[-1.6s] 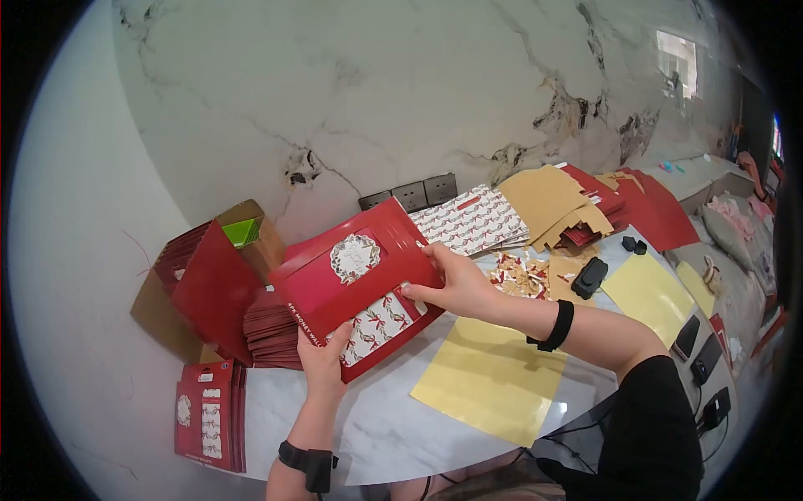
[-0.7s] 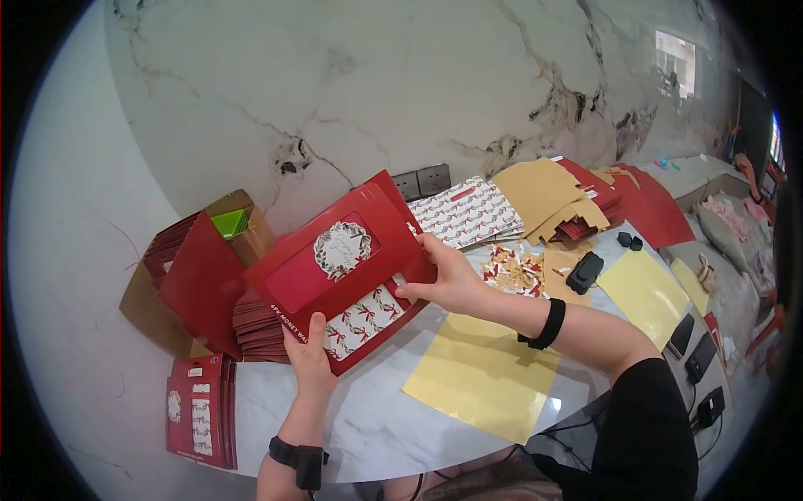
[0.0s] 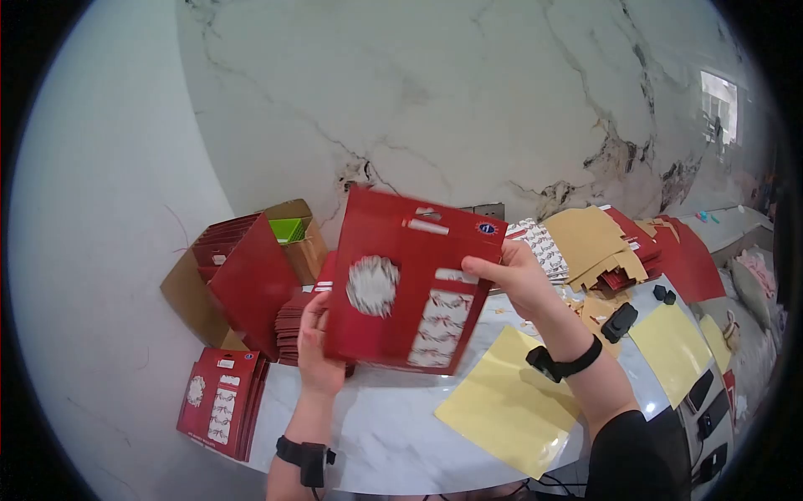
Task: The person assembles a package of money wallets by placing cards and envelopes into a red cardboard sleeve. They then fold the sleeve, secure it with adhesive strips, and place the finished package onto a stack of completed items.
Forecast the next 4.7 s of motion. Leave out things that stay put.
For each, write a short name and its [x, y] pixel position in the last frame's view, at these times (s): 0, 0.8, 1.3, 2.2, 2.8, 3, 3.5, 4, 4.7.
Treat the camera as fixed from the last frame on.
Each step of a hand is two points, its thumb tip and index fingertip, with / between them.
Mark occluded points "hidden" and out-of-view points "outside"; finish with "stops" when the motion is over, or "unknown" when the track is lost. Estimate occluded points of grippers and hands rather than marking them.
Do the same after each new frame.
red money wallet package: [410, 283] [396, 322] [390, 321] [395, 331] [434, 293] [425, 273] [408, 272] [407, 279] [410, 283]
left hand: [295, 322]/[317, 292] [356, 330]/[335, 307] [334, 340]/[312, 329] [359, 354]/[322, 353] [430, 264]/[407, 243] [405, 232]/[373, 196] [357, 312]/[354, 294] [321, 309]/[358, 294] [377, 333]/[368, 308]
right hand: [468, 255]/[459, 247] [442, 293]/[435, 278] [457, 291]/[466, 271] [463, 339]/[442, 296] [472, 300]/[466, 282] [477, 282]/[465, 262] [479, 268]/[460, 274] [472, 288]/[455, 285] [470, 294]/[455, 296]

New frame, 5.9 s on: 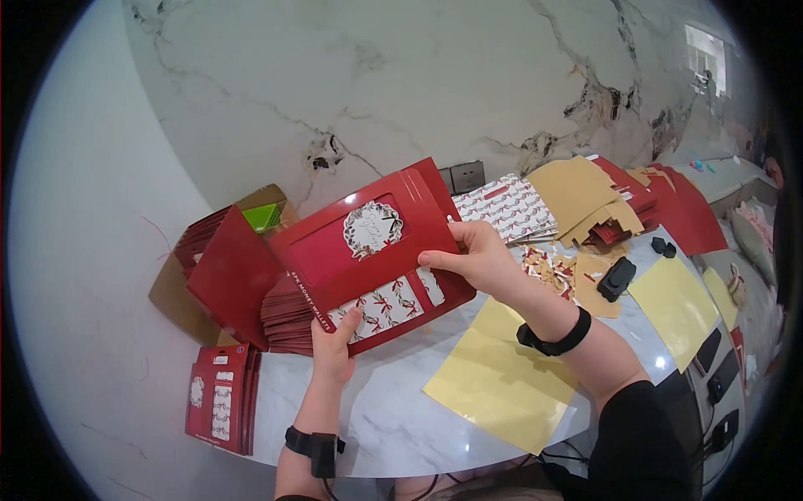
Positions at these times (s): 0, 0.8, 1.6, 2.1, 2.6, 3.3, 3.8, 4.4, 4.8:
red money wallet package: [376, 259] [406, 300] [355, 295] [364, 308] [367, 310] [375, 299] [382, 297] [388, 300] [389, 296]
left hand: [357, 310]/[346, 288] [366, 328]/[309, 277] [291, 312]/[272, 298] [296, 331]/[289, 327] [290, 318]/[290, 329] [403, 295]/[395, 271] [368, 309]/[350, 278] [367, 313]/[354, 285] [345, 316]/[306, 290]
right hand: [423, 259]/[417, 250] [436, 312]/[438, 286] [416, 264]/[428, 240] [428, 258]/[436, 256] [431, 265]/[423, 252] [435, 280]/[425, 263] [442, 275]/[440, 262] [451, 271]/[449, 260] [445, 263]/[444, 244]

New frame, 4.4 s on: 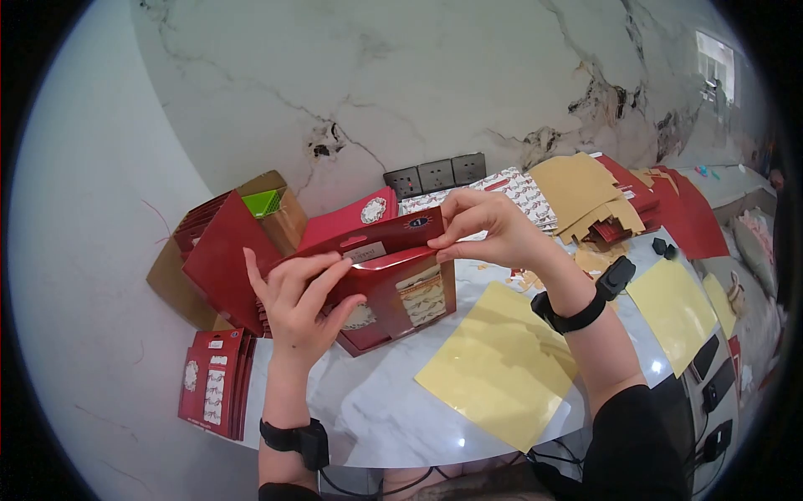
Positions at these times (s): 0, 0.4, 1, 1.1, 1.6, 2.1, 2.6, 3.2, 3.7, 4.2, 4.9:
left hand: [358, 298]/[345, 269] [337, 302]/[299, 273] [348, 303]/[317, 294] [350, 303]/[318, 291] [352, 309]/[336, 302] [339, 311]/[332, 306] [312, 299]/[299, 296] [297, 293]/[293, 307] [302, 291]/[292, 287] [315, 287]/[302, 291] [310, 287]/[307, 280]
right hand: [444, 259]/[442, 248] [438, 250]/[436, 230] [387, 304]/[365, 278] [382, 303]/[365, 275] [389, 304]/[378, 281] [407, 292]/[408, 276] [442, 246]/[447, 236] [445, 249]/[444, 246] [447, 246]/[435, 246] [446, 248]/[436, 244] [439, 266]/[433, 253]

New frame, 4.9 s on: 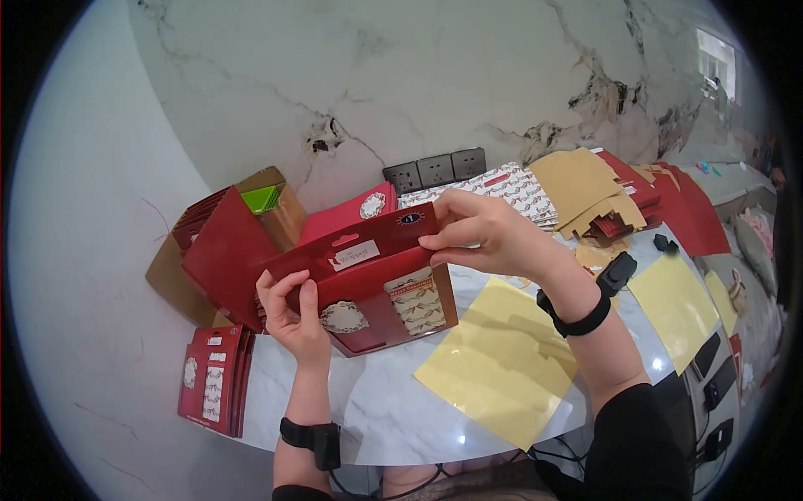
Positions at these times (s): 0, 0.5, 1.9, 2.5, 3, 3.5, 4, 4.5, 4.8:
red money wallet package: [368, 283] [373, 281] [375, 275] [377, 282] [378, 292] [377, 294] [381, 297] [384, 297] [390, 297]
left hand: [306, 283]/[303, 275] [402, 288]/[395, 262] [389, 282]/[378, 263] [347, 306]/[319, 283] [362, 324]/[321, 300] [303, 315]/[284, 277] [314, 304]/[312, 259] [316, 310]/[312, 269] [353, 323]/[330, 294]
right hand: [436, 261]/[431, 248] [438, 268]/[438, 255] [434, 269]/[418, 254] [441, 259]/[429, 240] [386, 310]/[361, 285] [383, 318]/[362, 288] [384, 321]/[349, 292] [379, 326]/[353, 295] [375, 323]/[354, 291]

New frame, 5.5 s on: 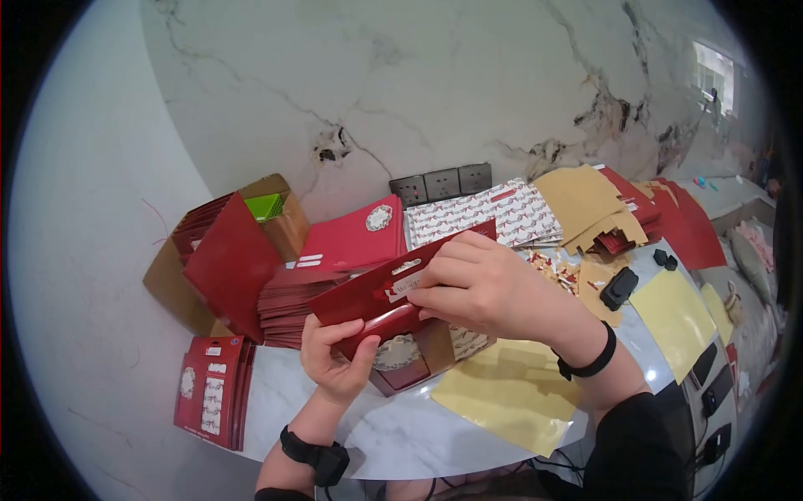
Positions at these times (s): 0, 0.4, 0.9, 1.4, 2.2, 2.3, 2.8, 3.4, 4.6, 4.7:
red money wallet package: [418, 313] [416, 318] [388, 306] [389, 310] [391, 311] [391, 311] [396, 316] [426, 379] [440, 392] [440, 392]
left hand: [376, 334]/[355, 324] [366, 342]/[351, 337] [330, 327]/[322, 317] [332, 320]/[326, 319] [351, 324]/[298, 284] [350, 315]/[278, 269] [343, 309]/[332, 311] [391, 336]/[387, 335] [453, 417]/[438, 355] [455, 425]/[439, 354]
right hand: [432, 317]/[424, 300] [453, 309]/[439, 295] [456, 290]/[436, 278] [455, 300]/[431, 285] [448, 300]/[426, 290] [445, 301]/[420, 289] [445, 299]/[425, 290] [488, 319]/[491, 308] [475, 343]/[467, 339] [476, 334]/[467, 330]

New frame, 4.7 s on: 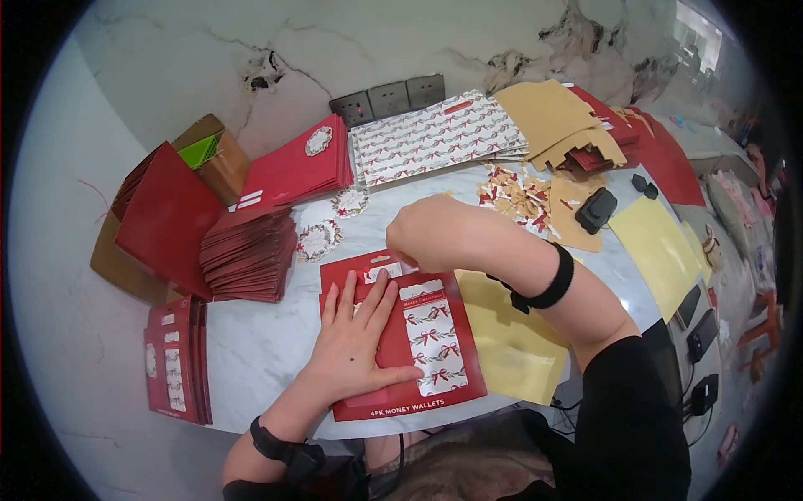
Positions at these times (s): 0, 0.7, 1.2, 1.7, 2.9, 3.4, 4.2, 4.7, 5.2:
right hand: [433, 261]/[422, 256] [427, 310]/[418, 293] [426, 306]/[420, 295] [433, 289]/[424, 286] [444, 422]/[370, 355] [458, 442]/[381, 410] [424, 353]/[424, 263] [421, 360]/[423, 277] unknown

